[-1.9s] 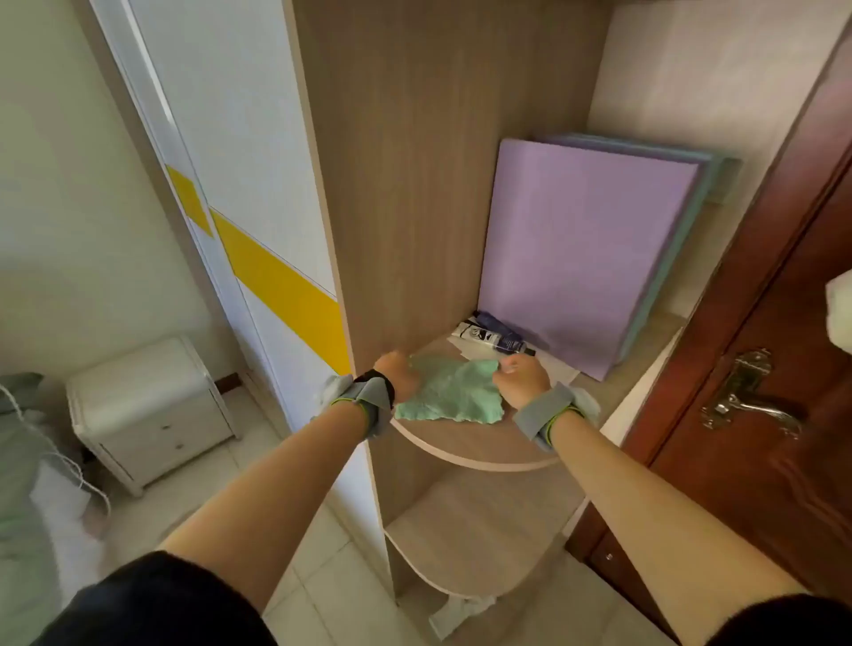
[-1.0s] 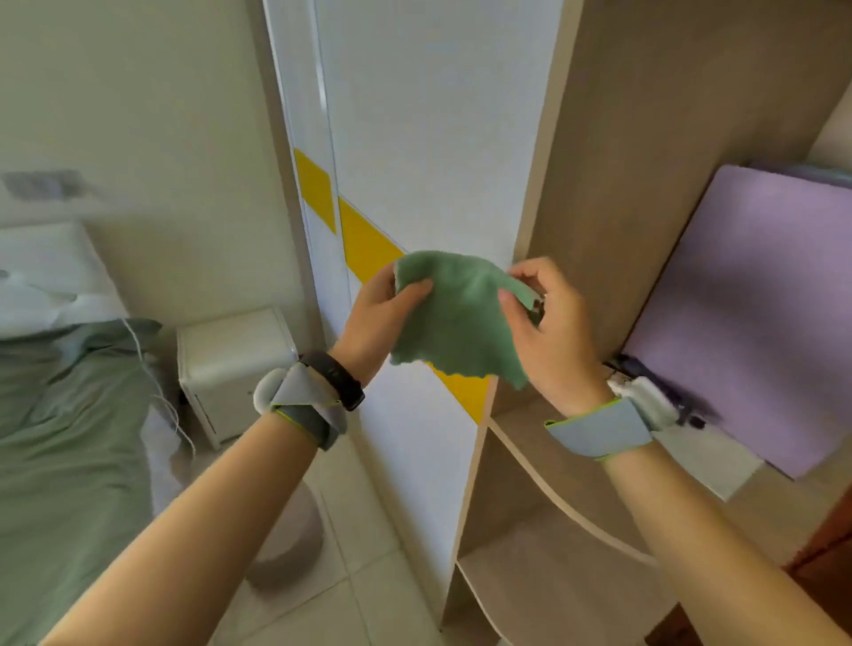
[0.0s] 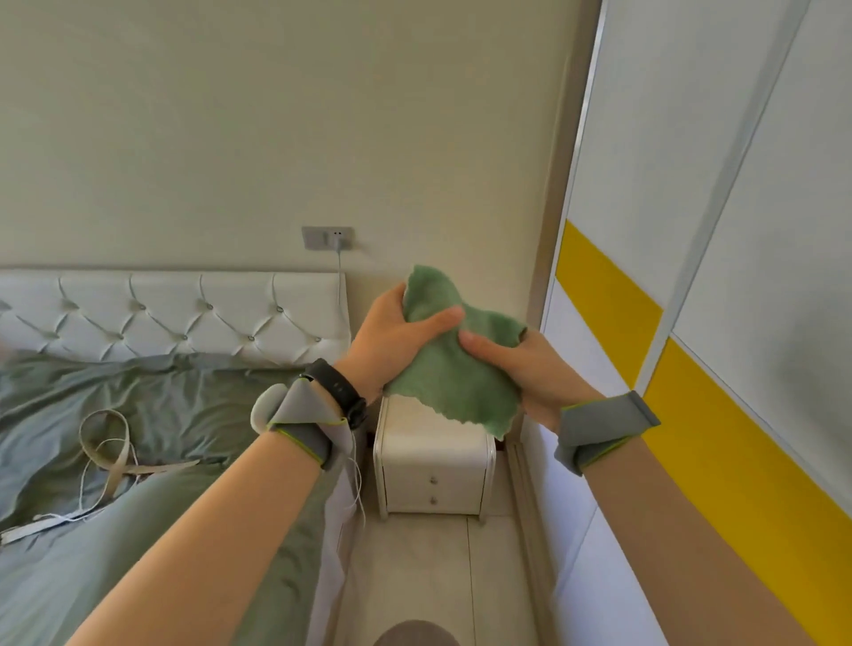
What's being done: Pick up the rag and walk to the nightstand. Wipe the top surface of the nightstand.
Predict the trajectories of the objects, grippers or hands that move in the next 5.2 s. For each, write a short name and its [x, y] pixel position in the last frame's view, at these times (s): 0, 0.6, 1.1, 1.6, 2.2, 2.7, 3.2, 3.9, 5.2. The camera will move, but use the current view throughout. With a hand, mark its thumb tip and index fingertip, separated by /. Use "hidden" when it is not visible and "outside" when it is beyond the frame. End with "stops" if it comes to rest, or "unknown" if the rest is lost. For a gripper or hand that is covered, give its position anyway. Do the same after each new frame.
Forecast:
green cleaning rag: [457, 354] [408, 306] [473, 320] [475, 362] [444, 402] [450, 387] [448, 383] [431, 381] [457, 384]
left hand: [459, 309]/[450, 300] [402, 279]/[400, 283] [427, 300]/[430, 299] [412, 357]/[414, 356] [399, 401]/[398, 396] [394, 393]/[390, 384] [387, 401]/[387, 391] stops
right hand: [464, 333]/[456, 322] [416, 289]/[415, 286] [476, 306]/[477, 314] [482, 351]/[481, 355] [435, 414]/[441, 400] [444, 394]/[445, 382] [445, 387]/[448, 381] [426, 381]/[435, 380] [453, 388]/[457, 381]

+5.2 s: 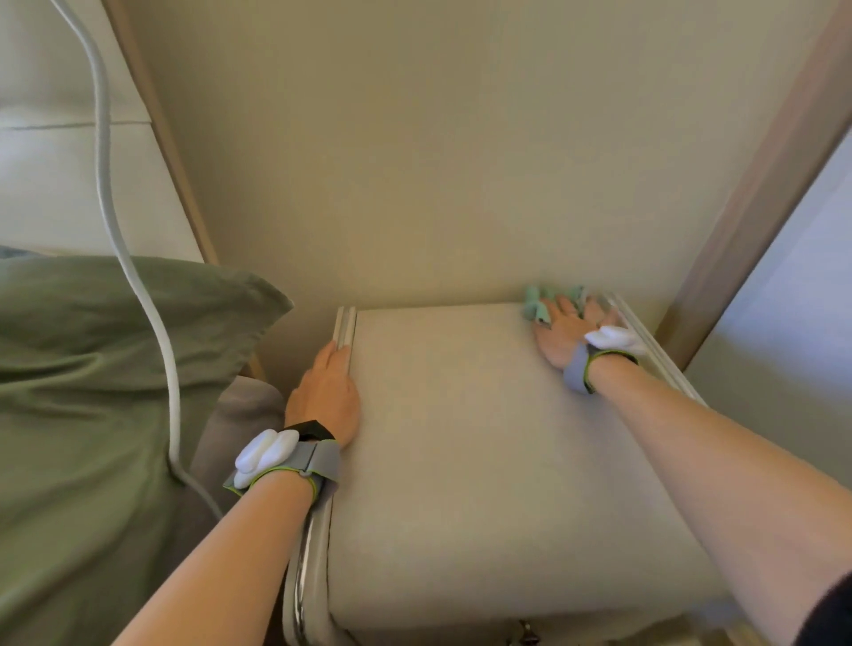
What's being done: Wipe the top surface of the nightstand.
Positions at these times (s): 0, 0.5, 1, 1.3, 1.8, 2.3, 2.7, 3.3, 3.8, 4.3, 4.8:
green cleaning rag: [549, 304] [417, 333] [400, 349] [526, 338] [366, 403] [474, 401] [618, 408] [447, 425] [355, 519] [356, 546] [362, 553]
left hand: [342, 376]/[345, 345] [336, 379]/[343, 347] [338, 386]/[340, 356] [336, 413]/[339, 379] [340, 430]/[338, 389] [325, 458]/[326, 413] [312, 486]/[319, 440] [311, 486]/[312, 442] [306, 473]/[319, 438] [303, 471]/[317, 439] [306, 479]/[315, 446]
right hand: [539, 314]/[544, 294] [419, 354]/[412, 323] [385, 377]/[387, 342] [514, 343]/[515, 320] [352, 441]/[344, 393] [449, 448]/[460, 393] [596, 442]/[603, 395] [424, 465]/[430, 417] [340, 610]/[343, 524] [355, 620]/[351, 545] [370, 602]/[351, 547]

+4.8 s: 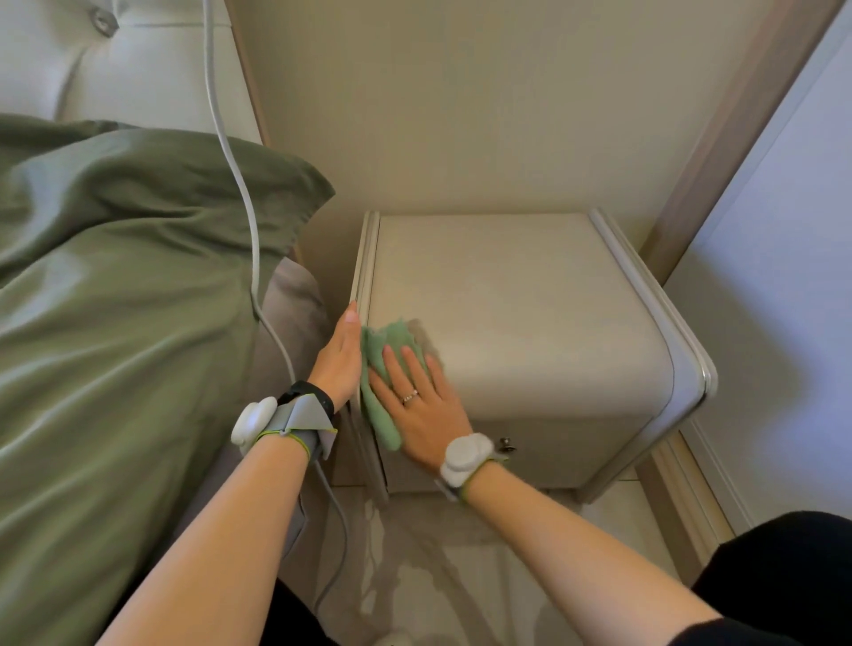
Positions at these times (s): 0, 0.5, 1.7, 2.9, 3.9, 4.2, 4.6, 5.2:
green cleaning rag: [389, 370] [464, 336] [631, 345] [443, 389] [394, 408] [428, 419] [539, 398] [641, 371]
right hand: [394, 401]/[381, 366] [448, 393]/[455, 334] [611, 384]/[633, 337] [433, 420]/[428, 374] [402, 424]/[380, 393] [436, 429]/[416, 400] [521, 423]/[522, 382] [615, 406]/[642, 356]

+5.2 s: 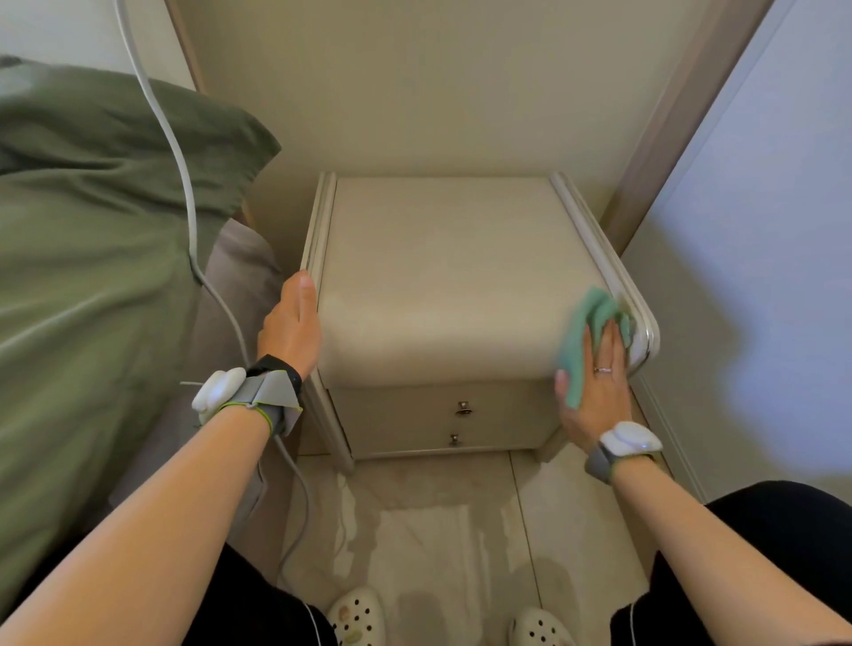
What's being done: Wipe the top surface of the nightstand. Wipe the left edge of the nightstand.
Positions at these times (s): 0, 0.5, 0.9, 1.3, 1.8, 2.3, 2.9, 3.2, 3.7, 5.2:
green cleaning rag: [588, 333] [581, 335] [392, 320] [379, 274] [369, 212] [323, 209] [331, 176] [327, 184] [328, 220] [318, 271]
left hand: [301, 279]/[300, 269] [300, 279]/[300, 270] [320, 267]/[310, 269] [340, 229]/[332, 209] [358, 197]/[314, 183] [313, 246]/[300, 234] [316, 253]/[313, 246] [316, 252]/[312, 243] [312, 252]/[315, 243] [304, 270]/[325, 256]
right hand: [563, 367]/[590, 319] [551, 365]/[579, 323] [383, 321]/[371, 305] [382, 220]/[366, 231] [355, 198]/[334, 183] [334, 217]/[336, 222] [339, 185]/[346, 189] [340, 187]/[342, 191] [343, 216]/[340, 212] [323, 263]/[337, 267]

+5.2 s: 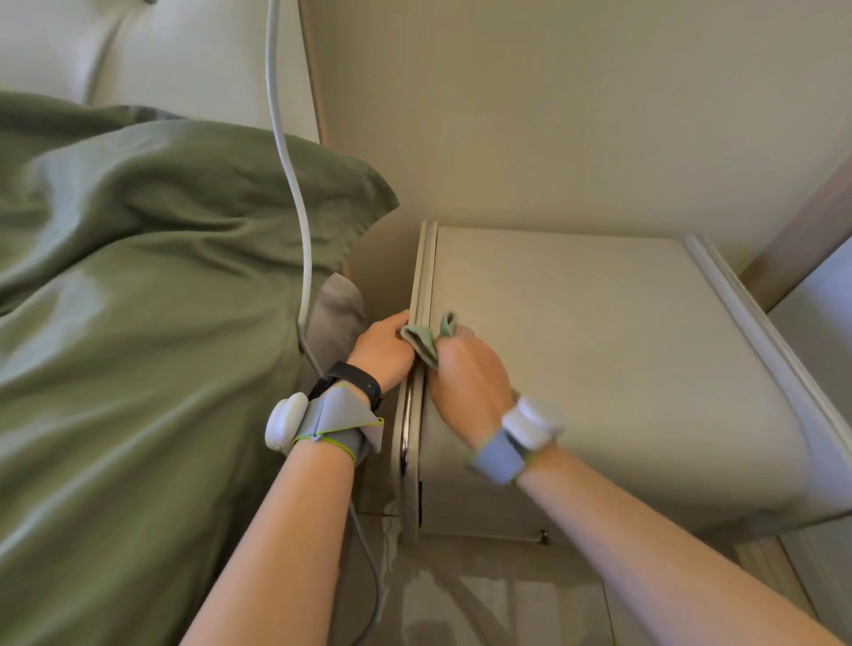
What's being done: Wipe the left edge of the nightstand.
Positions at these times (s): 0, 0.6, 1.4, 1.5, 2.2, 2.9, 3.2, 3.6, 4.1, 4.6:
green cleaning rag: [429, 342] [431, 365] [421, 464] [425, 433] [402, 454] [390, 398] [408, 283] [411, 257] [420, 218] [420, 212]
left hand: [411, 338]/[433, 321] [414, 361]/[415, 327] [392, 389]/[427, 370] [389, 386]/[423, 363] [342, 310]/[370, 345] [355, 297]/[375, 345] [363, 295]/[382, 335] [393, 312]/[411, 332] [424, 317]/[427, 326] [423, 317]/[427, 321]
right hand: [438, 337]/[447, 336] [442, 372]/[439, 368] [429, 475]/[421, 442] [431, 442]/[424, 418] [412, 471]/[384, 435] [387, 419]/[375, 382] [408, 301]/[398, 275] [413, 267]/[405, 245] [419, 228]/[415, 228] [422, 220]/[426, 227]

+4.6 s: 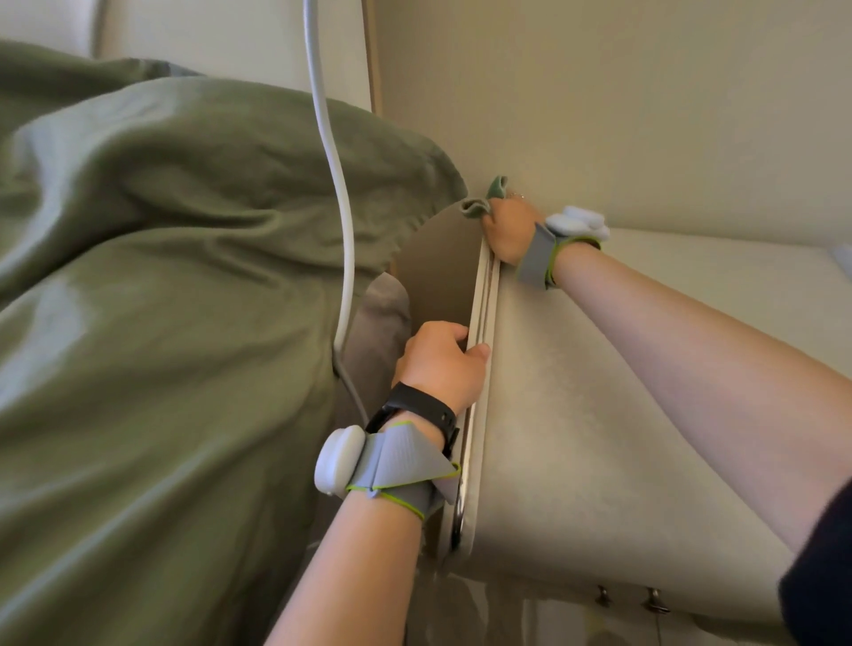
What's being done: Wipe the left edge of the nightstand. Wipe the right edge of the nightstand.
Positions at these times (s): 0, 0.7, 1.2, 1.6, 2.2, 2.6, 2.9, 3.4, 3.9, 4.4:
green cleaning rag: [485, 201] [461, 352] [448, 418] [480, 581] outside outside outside [835, 284] [825, 284] [846, 305]
left hand: [485, 339]/[488, 343] [412, 321]/[419, 357] [410, 336]/[428, 362] [440, 349]/[464, 353] outside outside outside [841, 255]/[825, 235] [838, 245]/[806, 258] outside/[830, 284]
right hand: [487, 212]/[489, 219] [460, 375]/[437, 350] [451, 447]/[432, 430] [515, 597]/[458, 534] outside outside outside outside outside outside

